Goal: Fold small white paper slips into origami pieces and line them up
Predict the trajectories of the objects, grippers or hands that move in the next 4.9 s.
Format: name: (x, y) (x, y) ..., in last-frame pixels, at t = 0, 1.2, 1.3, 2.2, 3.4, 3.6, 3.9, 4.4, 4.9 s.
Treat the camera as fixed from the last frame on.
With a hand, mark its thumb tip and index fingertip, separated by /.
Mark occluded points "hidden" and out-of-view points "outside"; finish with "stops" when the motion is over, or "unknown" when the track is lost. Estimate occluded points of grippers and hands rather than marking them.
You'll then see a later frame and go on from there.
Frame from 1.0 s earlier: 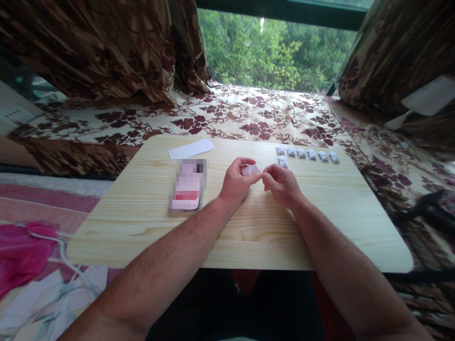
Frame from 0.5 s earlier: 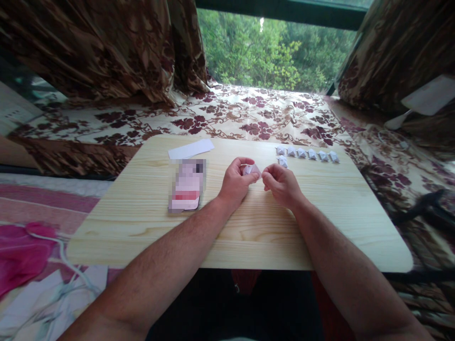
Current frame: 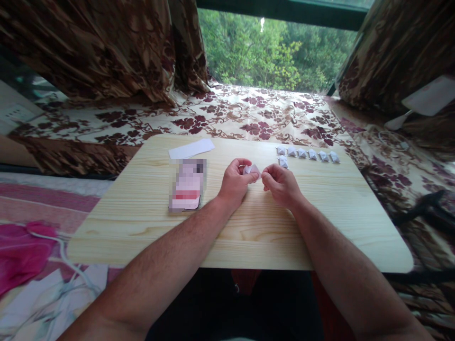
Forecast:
small white folded paper slip: (252, 170) (251, 170) (250, 170) (253, 169) (260, 172) (260, 173) (260, 174) (258, 171) (262, 176)
left hand: (259, 175)/(250, 164) (261, 171)/(253, 161) (261, 171)/(252, 162) (261, 170)/(251, 159) (259, 168)/(257, 165) (259, 168)/(257, 164) (258, 168)/(257, 164) (258, 170)/(252, 163) (266, 174)/(260, 168)
right hand: (262, 174)/(263, 178) (260, 174)/(263, 179) (259, 174)/(262, 180) (262, 173)/(264, 177) (266, 171)/(267, 176) (265, 172)/(267, 176) (265, 171)/(267, 170) (263, 171)/(265, 174) (262, 175)/(266, 181)

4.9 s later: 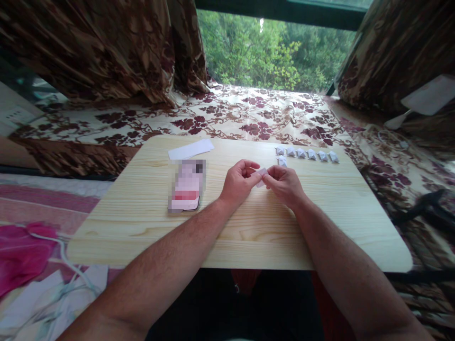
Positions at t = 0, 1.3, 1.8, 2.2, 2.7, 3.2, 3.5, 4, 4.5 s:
small white folded paper slip: (261, 176) (255, 175) (256, 176) (257, 179) (260, 181) (263, 183) stops
left hand: (265, 175)/(259, 168) (256, 174)/(255, 165) (256, 173)/(256, 170) (259, 172)/(257, 173) (262, 175)/(259, 175) (263, 180)/(261, 177) stops
right hand: (261, 175)/(265, 181) (265, 173)/(265, 168) (262, 180)/(262, 173) (262, 180)/(261, 178) (263, 179)/(264, 178) stops

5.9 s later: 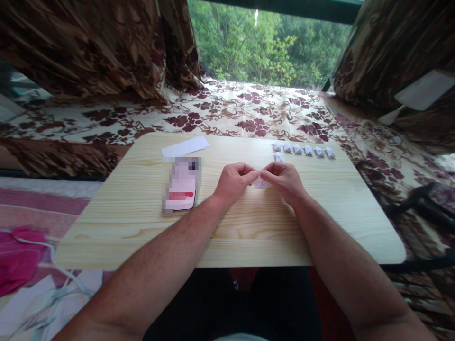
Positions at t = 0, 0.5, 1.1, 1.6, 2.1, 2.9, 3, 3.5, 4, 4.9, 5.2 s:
small white folded paper slip: (260, 181) (260, 181) (260, 182) (258, 184) (256, 184) (255, 185) (255, 185) (254, 173) stops
left hand: (261, 173)/(257, 177) (262, 173)/(258, 177) (261, 174)/(257, 177) (259, 173)/(255, 177) (258, 173)/(254, 177) (258, 173)/(255, 177) (258, 173)/(256, 177) (251, 164)/(247, 169) (264, 173)/(258, 175) (257, 175)/(253, 179) (256, 175)/(254, 180)

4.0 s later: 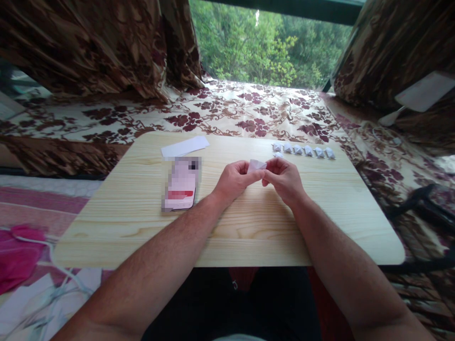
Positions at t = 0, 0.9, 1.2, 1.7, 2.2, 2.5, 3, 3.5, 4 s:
left hand: (264, 173)/(257, 175) (256, 175)/(253, 179) (256, 175)/(253, 180) (255, 175)/(253, 178) (258, 174)/(254, 177) stops
right hand: (259, 171)/(266, 169) (260, 175)/(262, 172) (260, 175)/(262, 174) (258, 179)/(259, 178) (260, 179)/(260, 178) (261, 174)/(263, 176) (261, 170)/(265, 169) (262, 169)/(269, 173) (261, 169)/(266, 176)

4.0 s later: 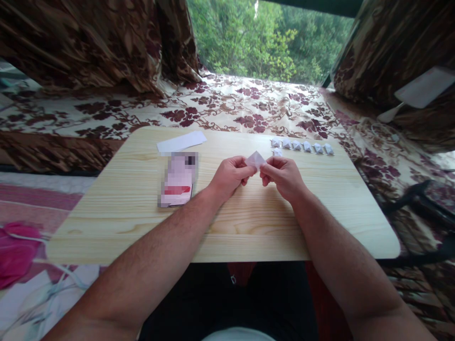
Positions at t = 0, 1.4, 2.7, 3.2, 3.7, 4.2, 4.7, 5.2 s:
small white folded paper slip: (256, 160) (255, 167) (256, 172) stops

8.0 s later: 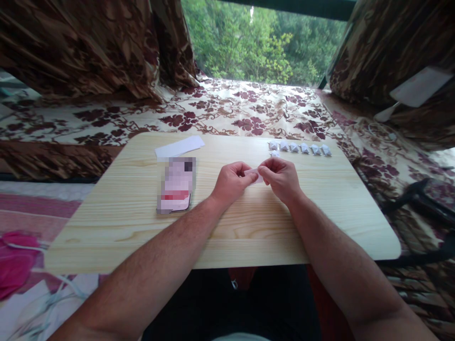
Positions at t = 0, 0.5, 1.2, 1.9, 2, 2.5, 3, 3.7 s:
small white folded paper slip: (257, 177) (255, 180) (254, 180) (253, 181) (254, 181) (246, 171) (247, 175) (251, 176)
left hand: (259, 175)/(252, 177) (258, 174)/(251, 177) (258, 172)/(251, 176) (257, 173)/(252, 175) (257, 173)/(253, 173) (248, 165)/(247, 162) (249, 168)/(249, 166) (253, 170)/(250, 168)
right hand: (259, 169)/(261, 172) (258, 170)/(260, 174) (258, 171)/(260, 174) (257, 171)/(259, 174) (257, 170)/(258, 173) (256, 171)/(257, 169) (255, 179)/(251, 175) (254, 173)/(256, 174)

